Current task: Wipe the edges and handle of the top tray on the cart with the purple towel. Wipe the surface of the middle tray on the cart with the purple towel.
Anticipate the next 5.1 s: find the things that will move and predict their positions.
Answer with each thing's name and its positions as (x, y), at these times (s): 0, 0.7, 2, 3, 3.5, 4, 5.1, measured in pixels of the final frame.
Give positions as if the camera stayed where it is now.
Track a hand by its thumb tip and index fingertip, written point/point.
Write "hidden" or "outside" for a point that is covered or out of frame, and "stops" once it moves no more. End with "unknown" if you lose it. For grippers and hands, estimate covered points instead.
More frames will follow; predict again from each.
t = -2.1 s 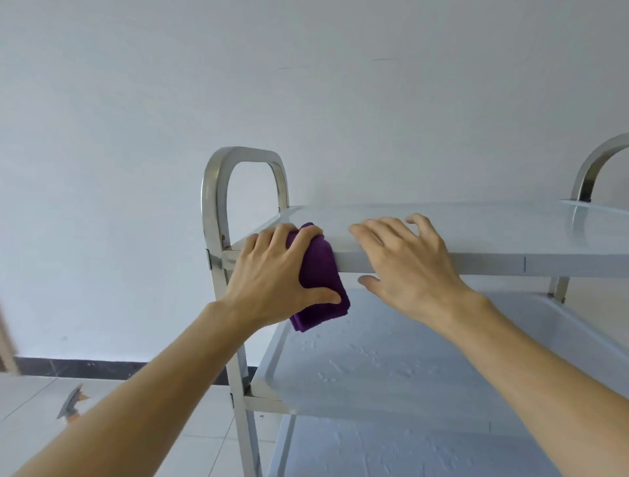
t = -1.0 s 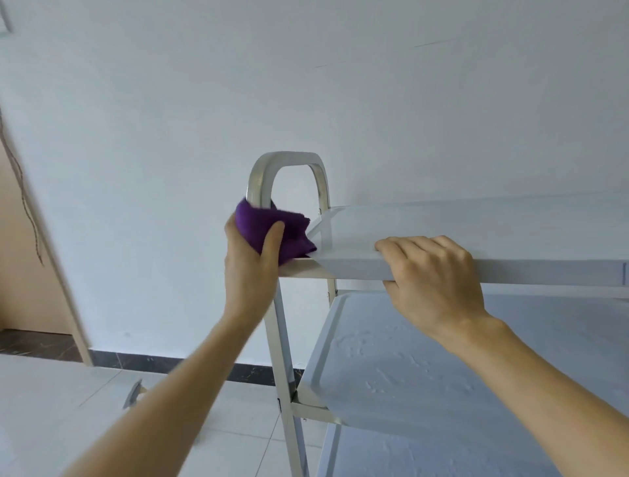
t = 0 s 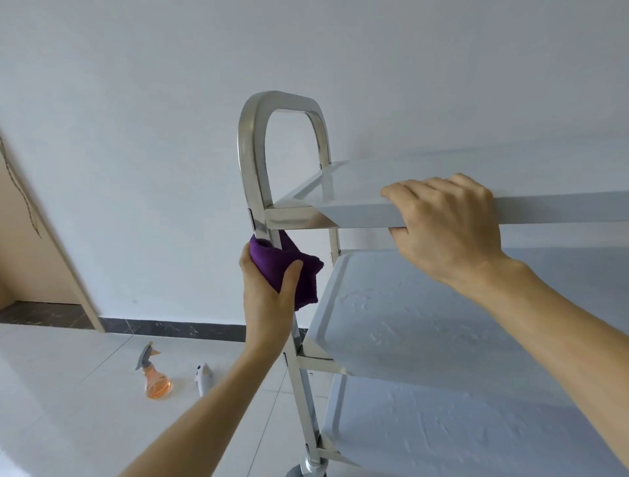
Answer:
purple towel: (285, 268) (297, 302) (368, 355) (424, 360) (352, 354) (394, 374) (406, 377)
left hand: (296, 261)/(258, 238) (309, 295)/(287, 274) (360, 338)/(351, 319) (468, 402)/(450, 360) (401, 389)/(375, 346) (332, 340)/(359, 311) (352, 369)/(376, 353)
right hand: (414, 214)/(403, 201) (409, 213)/(398, 198) (398, 314)/(402, 327) (525, 343)/(514, 325) (517, 348)/(504, 330) (480, 348)/(484, 327) (411, 409)/(408, 332)

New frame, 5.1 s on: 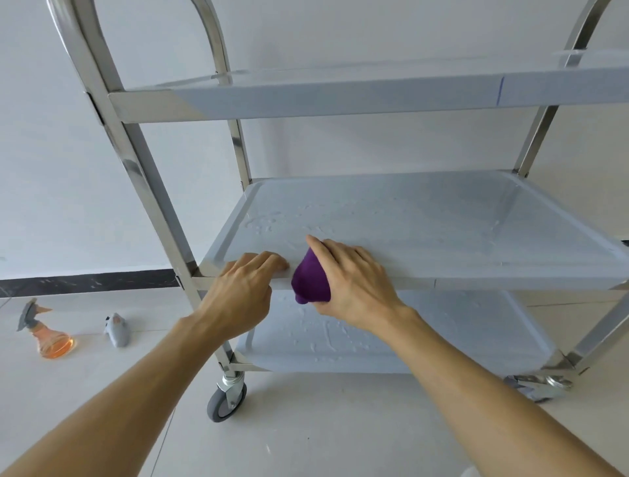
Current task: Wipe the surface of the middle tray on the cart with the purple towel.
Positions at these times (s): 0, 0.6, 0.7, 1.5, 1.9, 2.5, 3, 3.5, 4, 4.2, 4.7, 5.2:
purple towel: (313, 278) (446, 274) (419, 275) (492, 273) (491, 270) (534, 299) outside outside outside (624, 267) (571, 263) (530, 203)
left hand: (261, 278)/(285, 262) (352, 284)/(366, 248) (358, 291)/(370, 250) (323, 302)/(334, 263) (326, 287)/(326, 263) (415, 292)/(390, 266) (489, 317)/(508, 276) (491, 314)/(516, 270) (514, 308)/(518, 273) (571, 298)/(558, 264) (455, 270)/(435, 252) (452, 270)/(432, 258)
right hand: (317, 305)/(314, 239) (437, 303)/(445, 236) (413, 303)/(422, 237) (488, 304)/(485, 243) (489, 299)/(485, 240) (523, 327)/(527, 262) outside outside (627, 271)/outside (581, 262)/outside (533, 269)/(548, 222) (519, 205)/(510, 167)

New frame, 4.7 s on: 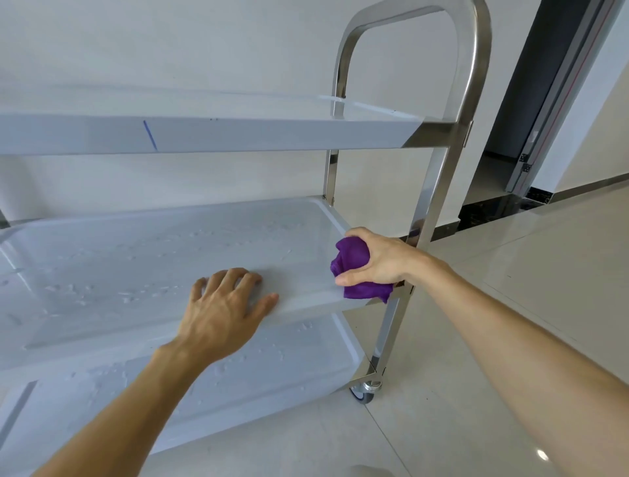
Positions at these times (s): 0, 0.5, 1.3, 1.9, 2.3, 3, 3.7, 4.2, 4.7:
purple towel: (358, 268) (328, 222) (349, 269) (281, 276) (301, 252) (330, 243) (342, 239) (259, 228) (252, 223)
left hand: (273, 295)/(260, 278) (268, 296)/(259, 285) (252, 283)/(248, 270) (214, 285)/(221, 267) (217, 284)/(223, 265) (222, 284)/(231, 275) (220, 282)/(220, 265) (216, 286)/(217, 269) (221, 292)/(220, 279)
right hand: (333, 279)/(343, 235) (320, 224)/(310, 191) (313, 250)/(316, 233) (266, 274)/(251, 256) (285, 245)/(278, 235) (322, 235)/(323, 235) (335, 226)/(332, 222) (252, 221)/(239, 210) (240, 216)/(231, 210)

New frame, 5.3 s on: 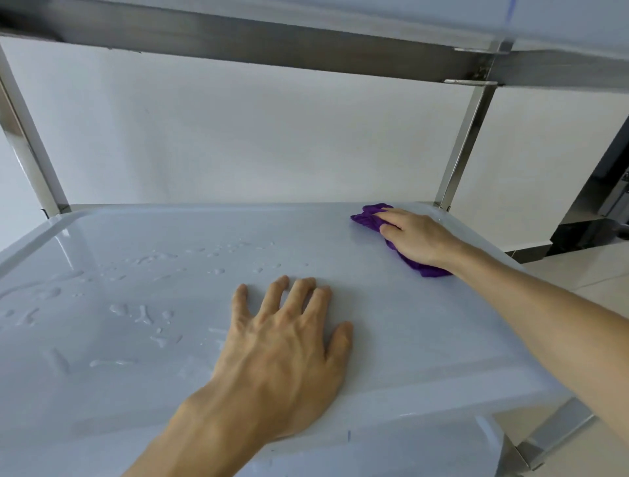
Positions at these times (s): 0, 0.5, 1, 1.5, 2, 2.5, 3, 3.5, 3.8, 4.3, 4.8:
purple towel: (398, 238) (395, 237) (321, 302) (327, 284) (351, 283) (308, 280) (189, 264) (268, 226) (194, 262) (192, 362) (181, 338)
left hand: (347, 324)/(331, 287) (256, 335)/(244, 306) (239, 340)/(239, 315) (52, 326)/(78, 311) (69, 336)/(94, 316) (101, 323)/(130, 306) (102, 321)/(128, 305) (105, 315)/(126, 300) (94, 306)/(121, 290) (91, 308)/(109, 280) (293, 346)/(245, 313)
right hand: (385, 225)/(371, 219) (388, 224)/(378, 222) (310, 286)/(279, 266) (317, 270)/(305, 252) (346, 270)/(317, 254) (303, 272)/(273, 251) (195, 261)/(163, 250) (254, 217)/(237, 215) (195, 263)/(158, 245) (151, 305)/(139, 276) (306, 296)/(285, 268)

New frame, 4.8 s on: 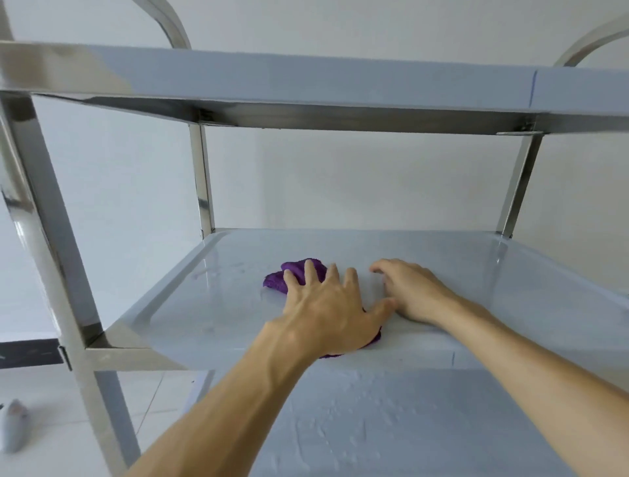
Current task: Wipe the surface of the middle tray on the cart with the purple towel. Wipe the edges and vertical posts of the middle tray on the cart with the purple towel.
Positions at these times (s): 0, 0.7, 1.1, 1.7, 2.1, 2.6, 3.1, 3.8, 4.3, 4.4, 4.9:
purple towel: (313, 293) (268, 294) (191, 286) (205, 264) (292, 254) (207, 242) (256, 284) (216, 328) (41, 374) outside (100, 360)
left hand: (390, 296)/(349, 285) (306, 299)/(303, 294) (210, 272)/(222, 259) (218, 254)/(226, 242) (312, 255)/(318, 246) (216, 242)/(229, 231) (275, 278)/(289, 264) (260, 350)/(266, 275) (36, 348)/(45, 307) outside (109, 372)/(33, 320)
right hand: (389, 282)/(371, 265) (385, 275)/(368, 269) (349, 288)/(347, 269) (343, 302)/(338, 274) (343, 298)/(338, 269) (336, 295)/(332, 268) (329, 282)/(323, 264) (314, 265)/(310, 273) (210, 297)/(215, 305) (184, 325)/(189, 314) (187, 337)/(185, 308)

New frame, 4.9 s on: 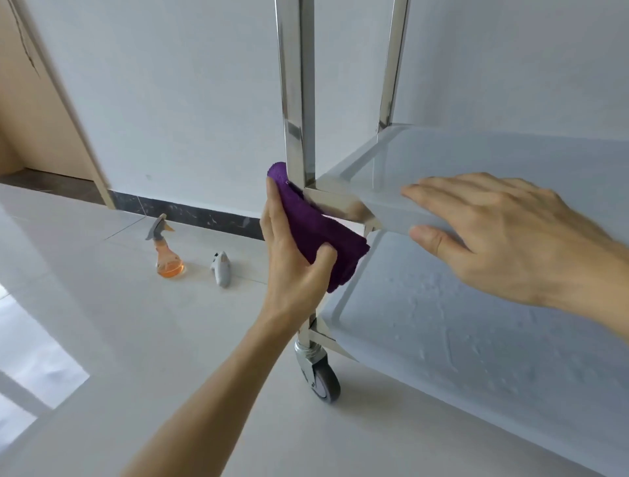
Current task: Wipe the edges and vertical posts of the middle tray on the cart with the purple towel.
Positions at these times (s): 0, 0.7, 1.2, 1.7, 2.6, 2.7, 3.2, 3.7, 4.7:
purple towel: (316, 231) (316, 293) (317, 302) (321, 321) (340, 312) (336, 323) (404, 344) (369, 327) (451, 350)
left hand: (322, 245)/(272, 179) (326, 295)/(302, 256) (328, 300)/(308, 264) (324, 336)/(320, 280) (343, 316)/(369, 289) (340, 330)/(364, 302) (401, 386)/(417, 320) (365, 363)/(384, 298) (439, 363)/(418, 299)
right hand: (419, 227)/(409, 197) (418, 223)/(410, 188) (419, 216)/(409, 184) (461, 245)/(432, 227) (520, 387)/(514, 373) (521, 387)/(515, 373) (524, 388)/(516, 373) (519, 389)/(507, 376) (499, 315)/(473, 302)

